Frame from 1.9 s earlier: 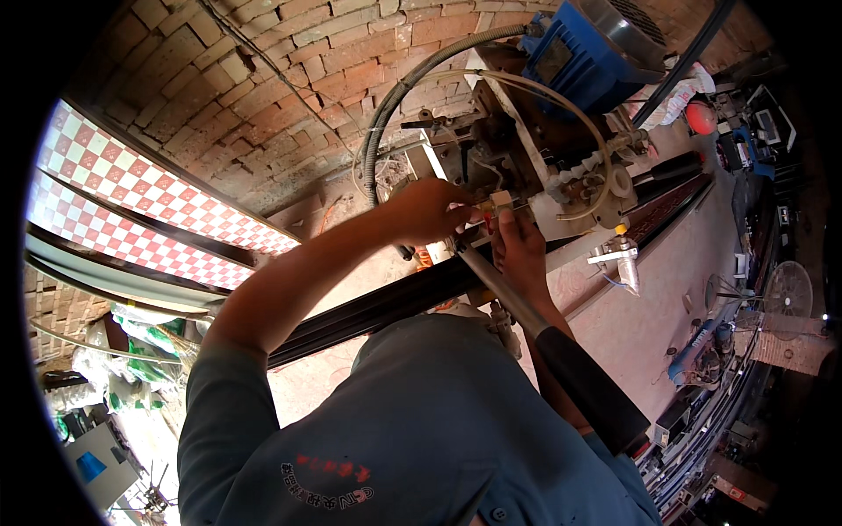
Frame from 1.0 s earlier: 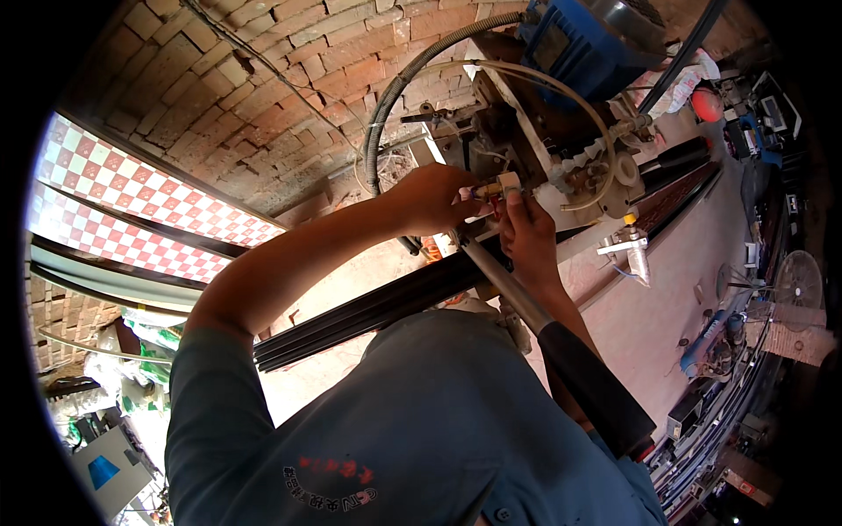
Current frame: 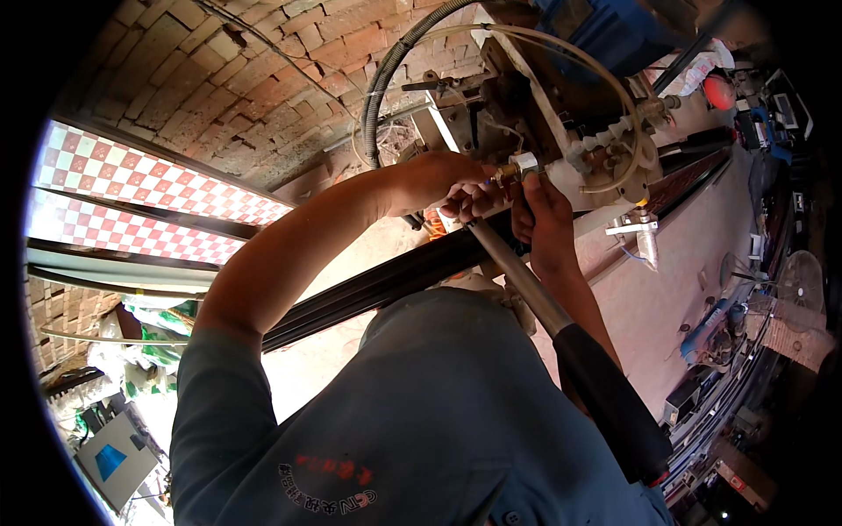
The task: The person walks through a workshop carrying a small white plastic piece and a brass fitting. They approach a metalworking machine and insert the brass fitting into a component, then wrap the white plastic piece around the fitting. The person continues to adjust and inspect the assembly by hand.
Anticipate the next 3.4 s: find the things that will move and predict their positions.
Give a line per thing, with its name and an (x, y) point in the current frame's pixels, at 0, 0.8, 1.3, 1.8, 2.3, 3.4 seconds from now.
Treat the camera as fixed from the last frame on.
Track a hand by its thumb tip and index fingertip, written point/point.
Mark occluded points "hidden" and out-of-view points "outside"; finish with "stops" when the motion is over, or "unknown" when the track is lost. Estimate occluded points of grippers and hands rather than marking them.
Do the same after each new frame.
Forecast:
left hand: (494, 167)/(492, 205) (501, 174)/(493, 175) (493, 171)/(485, 169) (491, 177)/(480, 170) (491, 166)/(480, 172) (476, 133)/(483, 179)
right hand: (532, 172)/(518, 194) (535, 161)/(517, 185) (529, 165)/(509, 186) (528, 168)/(510, 189) (525, 165)/(506, 186) (526, 163)/(506, 179)

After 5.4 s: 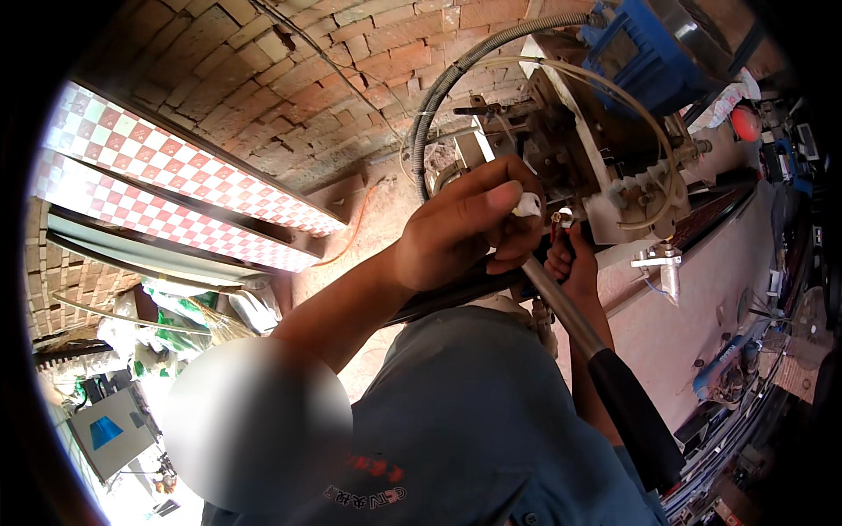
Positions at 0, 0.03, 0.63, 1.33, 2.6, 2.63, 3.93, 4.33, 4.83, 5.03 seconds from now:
small brass fitting with white-taped thread: (526, 205) (527, 206) (466, 205) (460, 231) (440, 354) (437, 371) (528, 441) (439, 457) (402, 469) (399, 466)
roll of white thread seal tape: (676, 191) (676, 191) (676, 191) (676, 191) (676, 191) (676, 191) (582, 409) (486, 461) (438, 476) (433, 481)
metal valve with red lever and blue nozzle hose: (563, 218) (562, 219) (565, 214) hidden (512, 264) stops
left hand: (499, 169)/(522, 214) (498, 169)/(521, 214) (446, 183)/(469, 225) (454, 216)/(472, 236) (411, 359)/(440, 366) (416, 367)/(442, 373) (519, 450)/(535, 417) (426, 464)/(445, 448) (385, 472)/(414, 457) (381, 470)/(408, 458)
right hand: (579, 222)/(561, 235) (578, 223)/(559, 235) (574, 219)/(562, 228) (569, 222)/(552, 220) (542, 238)/(538, 234) (544, 243)/(541, 238) (589, 412)/(594, 402) (493, 463)/(485, 440) (449, 477)/(432, 458) (443, 480)/(426, 463)

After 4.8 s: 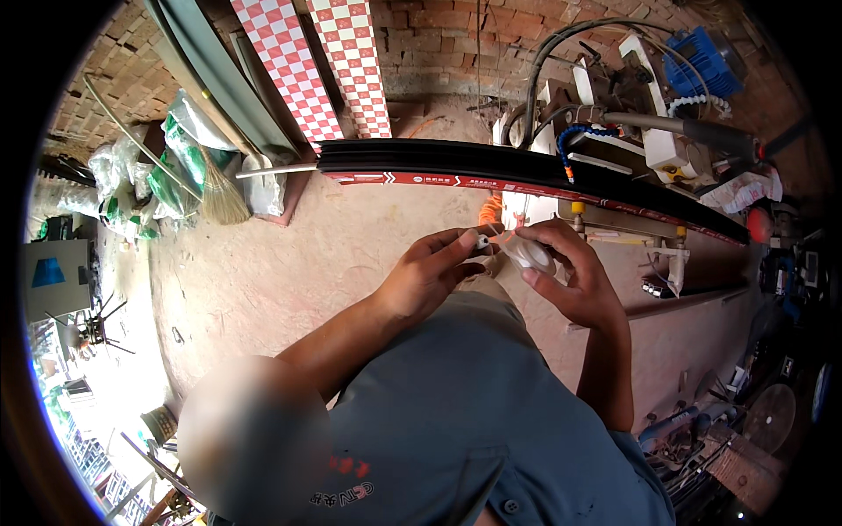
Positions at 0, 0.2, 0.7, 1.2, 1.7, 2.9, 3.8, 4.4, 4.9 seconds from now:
small brass fitting with white-taped thread: (482, 242) (479, 237) (480, 241) (469, 239) (449, 235) (456, 252) (450, 288) (456, 274) (455, 264)
roll of white thread seal tape: (530, 254) (523, 258) (524, 257) (520, 277) (500, 288) hidden (472, 283) (486, 287) (495, 282)
left hand: (466, 229)/(496, 237) (462, 227)/(486, 239) (466, 230)/(492, 236) (455, 238)/(476, 245) (431, 234)/(450, 238) (450, 260)/(458, 254) (435, 284)/(453, 273) (443, 284)/(460, 254) (441, 272)/(451, 255)
right hand: (531, 275)/(524, 235) (521, 279)/(515, 240) (518, 277)/(518, 237) (507, 283)/(513, 256) (488, 282)/(485, 283) (466, 256)/(469, 262) (452, 295)/(443, 241) (459, 282)/(454, 260) (464, 273)/(471, 266)

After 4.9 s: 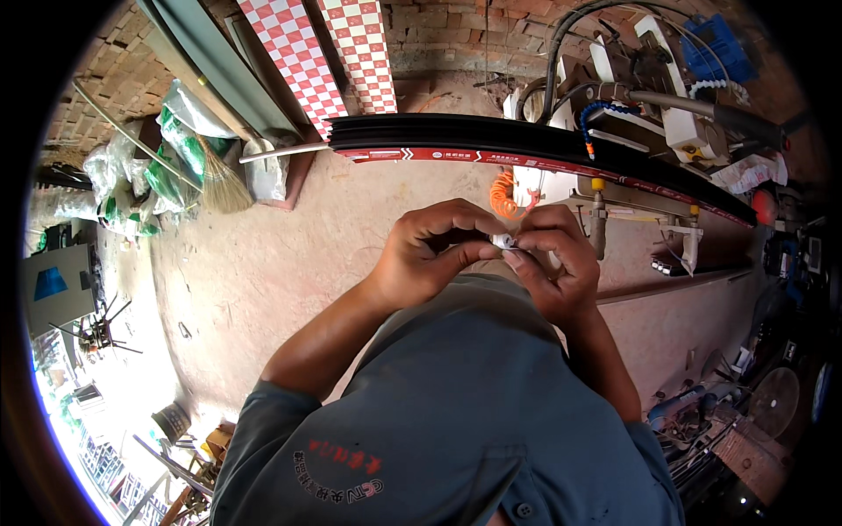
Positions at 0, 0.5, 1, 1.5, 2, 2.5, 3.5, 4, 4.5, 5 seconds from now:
small brass fitting with white-taped thread: (504, 242) (511, 235) (519, 238) (524, 239) (506, 227) (511, 236) (525, 219) (533, 235) (545, 248) (539, 234)
roll of white thread seal tape: (551, 260) (548, 258) hidden hidden hidden hidden hidden hidden hidden (572, 266)
left hand: (488, 250)/(500, 232) (491, 229)/(509, 227) (504, 232)/(516, 235) (512, 243)/(517, 242) (485, 216)/(507, 235) (493, 219)/(513, 243) (508, 203)/(526, 232) (513, 213)/(530, 241) (530, 236)/(545, 225) (523, 248)/(534, 220)
right hand: (512, 251)/(522, 243) (516, 248)/(526, 241) (520, 252)/(529, 240) (523, 251)/(524, 229) (516, 254)/(529, 244) (516, 261)/(526, 255) (537, 259)/(547, 256) (537, 255)/(548, 248) (542, 260)/(547, 237) (545, 254)/(546, 240)

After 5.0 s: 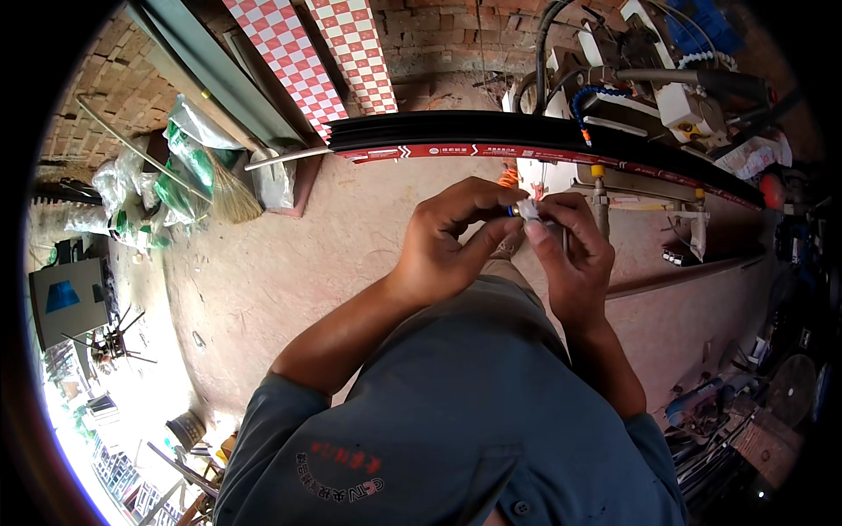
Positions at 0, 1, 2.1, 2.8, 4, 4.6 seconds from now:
small brass fitting with white-taped thread: (524, 209) (505, 186) (533, 208) (530, 211) (530, 212) (523, 203)
left hand: (508, 224)/(517, 195) (496, 200)/(499, 175) (515, 200)/(528, 221) (517, 222)/(518, 202) (516, 204)/(525, 224) (506, 213)/(514, 187)
right hand: (532, 229)/(533, 215) (531, 229)/(536, 222) (542, 221)/(540, 204) (536, 224)/(537, 217) (531, 223)/(537, 203) (530, 212)/(520, 203)

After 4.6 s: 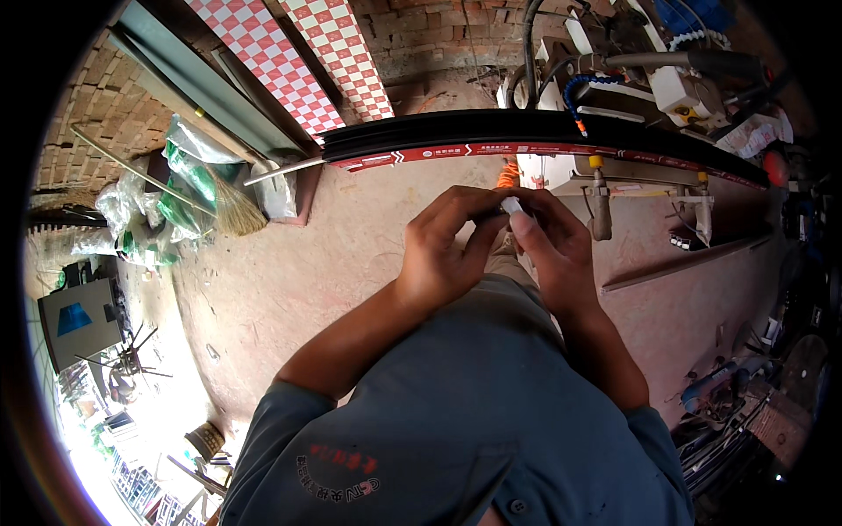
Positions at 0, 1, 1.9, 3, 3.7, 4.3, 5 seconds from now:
small brass fitting with white-taped thread: (510, 206) (501, 195) (528, 230) (508, 209) (507, 200) (518, 217) (528, 215)
left hand: (494, 217)/(499, 191) (484, 208)/(492, 183) (509, 226)/(521, 232) (488, 215)/(498, 212) (492, 197)/(496, 208) (498, 210)/(505, 231) (508, 231)/(519, 204)
right hand: (517, 216)/(508, 206) (518, 231)/(514, 226) (526, 242)/(527, 212) (516, 225)/(517, 212) (520, 224)/(522, 214) (518, 233)/(518, 207) (533, 226)/(528, 215)

